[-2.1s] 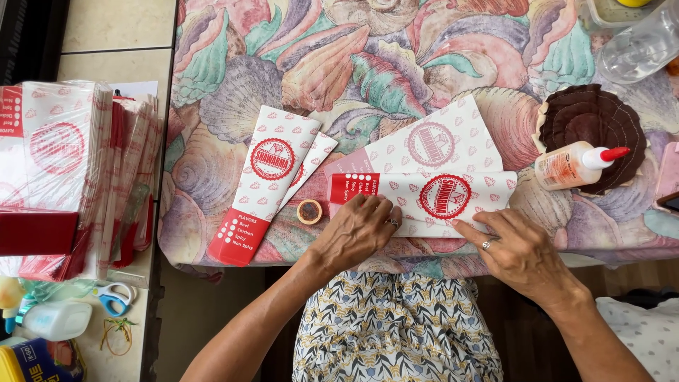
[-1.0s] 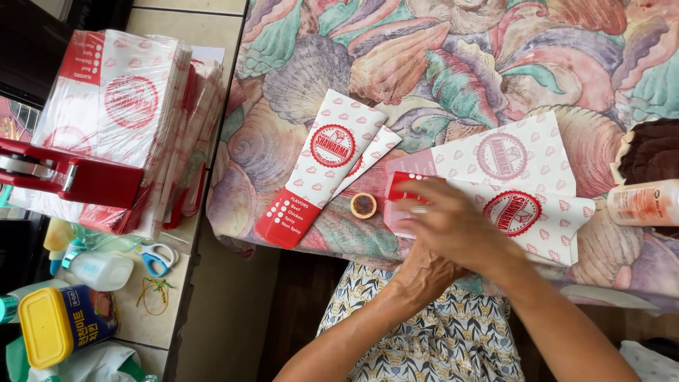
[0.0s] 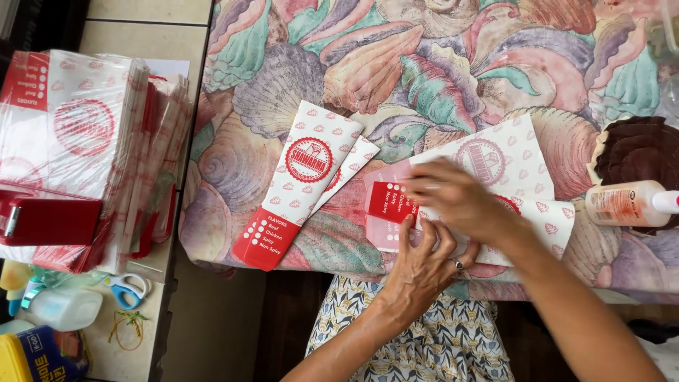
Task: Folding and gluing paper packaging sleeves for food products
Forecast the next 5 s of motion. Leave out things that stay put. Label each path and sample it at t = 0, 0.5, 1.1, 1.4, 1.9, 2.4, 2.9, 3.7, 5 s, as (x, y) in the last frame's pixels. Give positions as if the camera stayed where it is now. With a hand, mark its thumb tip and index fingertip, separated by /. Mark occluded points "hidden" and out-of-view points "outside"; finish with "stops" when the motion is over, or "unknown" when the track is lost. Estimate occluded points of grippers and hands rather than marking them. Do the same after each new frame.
small round wooden cap: hidden hidden (545, 207) hidden hidden hidden (564, 227) (571, 234) (573, 233)
red and white shawarma paper sleeve: (472, 218) (466, 216) (467, 222) (461, 221) (463, 220) (456, 223) (454, 227) (335, 150) (304, 185)
red and white shawarma paper sleeve: (477, 175) (477, 175) (477, 175) (477, 175) (477, 175) (477, 175) (477, 175) (477, 175) (462, 203)
left hand: (430, 263)/(476, 240) (429, 260)/(478, 240) (429, 270)/(480, 243) (449, 277)/(476, 243) (441, 279)/(472, 242) (440, 284)/(460, 250) (419, 246)/(469, 240) (295, 170)/(303, 158) (384, 251)/(379, 203)
right hand: (416, 200)/(409, 194) (453, 210)/(443, 193) (546, 215)/(542, 197) (441, 196)/(433, 188) (549, 214)/(551, 198) (378, 200)/(371, 190) (557, 233)/(563, 215) (560, 237)/(572, 226) (525, 275)/(548, 233)

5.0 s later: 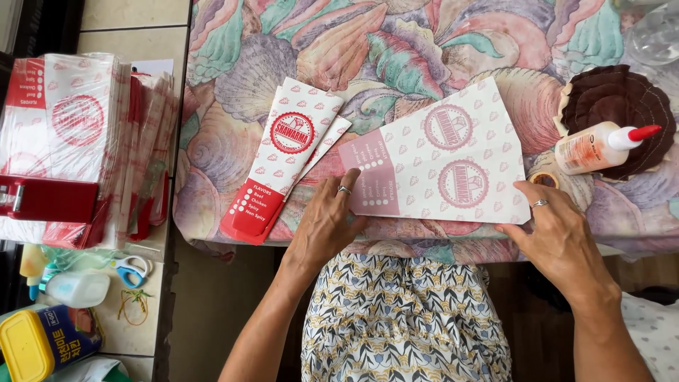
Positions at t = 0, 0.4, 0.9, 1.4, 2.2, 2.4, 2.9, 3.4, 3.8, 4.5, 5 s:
left hand: (365, 218)/(354, 170) (369, 218)/(355, 169) (373, 221)/(358, 177) (373, 218)/(356, 179) (376, 214)/(359, 198) stops
right hand: (504, 230)/(520, 185) (508, 229)/(524, 185) (504, 228)/(523, 187) (511, 229)/(521, 201) (442, 221)/(438, 213) (442, 221)/(436, 214) (441, 217)/(441, 214) (441, 217)/(441, 213) (441, 216)/(440, 213) (422, 216)/(422, 210) (405, 213)/(409, 214)

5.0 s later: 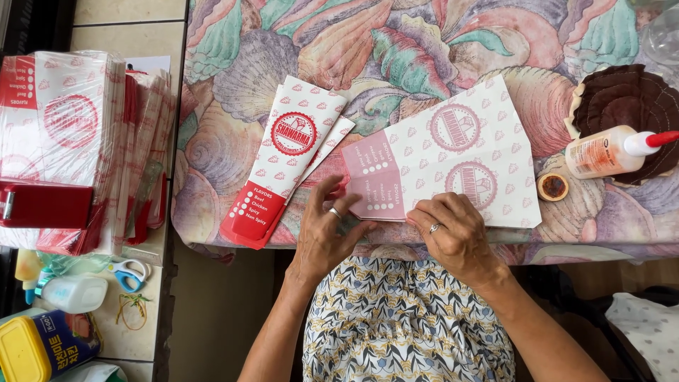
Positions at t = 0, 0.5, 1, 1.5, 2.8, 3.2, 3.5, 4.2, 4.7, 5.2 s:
small round wooden cap: (552, 187) (552, 187) (552, 187) (552, 187) (552, 187) (552, 187) (552, 187) (552, 187) (552, 187) (561, 197)
left hand: (377, 221)/(361, 199) (370, 208)/(362, 211) (367, 204)/(358, 210) (365, 203)/(355, 205) (413, 255)/(421, 216) (413, 266)/(435, 213) (419, 268)/(445, 214) (420, 266)/(441, 211) (420, 263)/(441, 211) (419, 259)/(442, 212)
right hand: (408, 217)/(411, 218) (410, 213)/(415, 214) (409, 207)/(410, 208) (411, 209)/(412, 208) (444, 217)/(450, 215) (477, 218)/(485, 215) (475, 221)/(480, 212) (498, 220)/(503, 214) (526, 217)/(531, 207) (552, 207)/(564, 190)

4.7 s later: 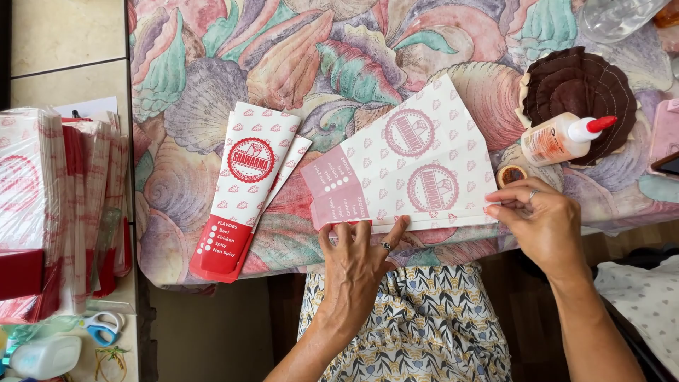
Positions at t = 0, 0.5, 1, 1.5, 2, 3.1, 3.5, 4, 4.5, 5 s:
small round wooden cap: (512, 177) (517, 184) (491, 215) (508, 213) (407, 224) hidden hidden (284, 214) stops
left hand: (394, 266)/(404, 214) (392, 263)/(404, 215) (386, 258)/(404, 216) (371, 252)/(405, 215) (386, 250)/(374, 220) (315, 222)/(302, 214) (297, 216)/(290, 205) (378, 247)/(389, 238) (378, 248)/(388, 232) (398, 239)/(384, 210)
right hand: (488, 207)/(491, 197) (510, 195)/(518, 177) (492, 225)/(488, 203) (506, 220)/(507, 200) (409, 231)/(399, 216) (407, 226)/(406, 221) (400, 233)/(400, 219) (407, 220)/(408, 219) (394, 210)/(401, 211) (376, 119)/(370, 104)

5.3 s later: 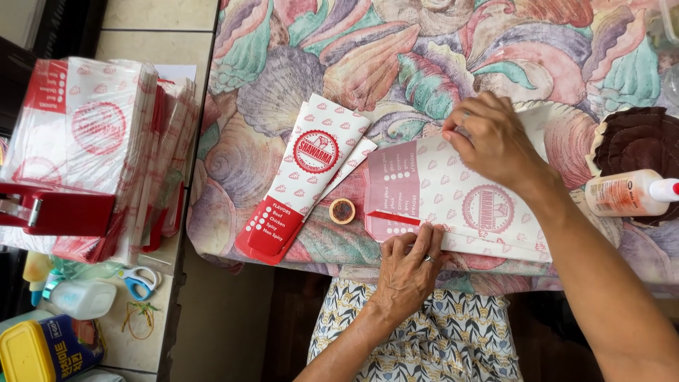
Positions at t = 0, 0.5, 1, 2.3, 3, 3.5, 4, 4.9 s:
red and white shawarma paper sleeve: (462, 189) (464, 210) (470, 206) (469, 209) (468, 211) (467, 212) (467, 211) (470, 207)
left hand: (447, 254)/(439, 228) (445, 251)/(441, 230) (399, 226)/(407, 219) (399, 220)/(409, 216) (408, 217)/(405, 223) (404, 224)/(408, 227) (416, 245)/(438, 223) (440, 262)/(450, 242)
right hand: (447, 136)/(449, 134) (445, 229)/(445, 227) (451, 225)/(448, 224) (512, 231)/(510, 240) (514, 241)/(514, 239) (525, 243)/(516, 237) (519, 248)/(503, 238) (429, 208)/(419, 201)

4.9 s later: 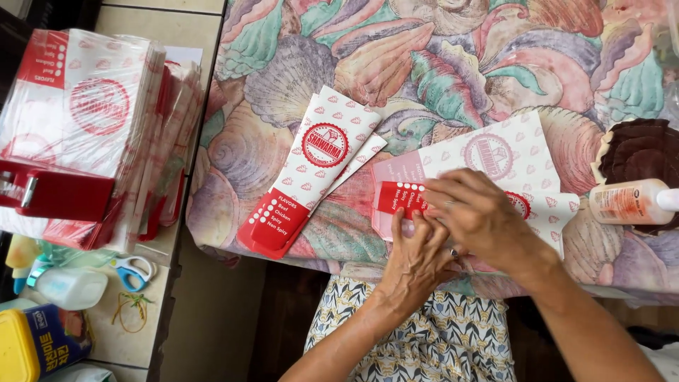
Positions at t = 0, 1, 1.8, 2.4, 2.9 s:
left hand: (443, 263)/(454, 244) (435, 259)/(473, 230) (449, 271)/(465, 229) (448, 273)/(470, 226) (423, 232)/(476, 224)
right hand: (437, 209)/(428, 201) (466, 204)/(460, 191) (436, 194)/(434, 188) (543, 212)/(542, 206) (614, 265)/(616, 257)

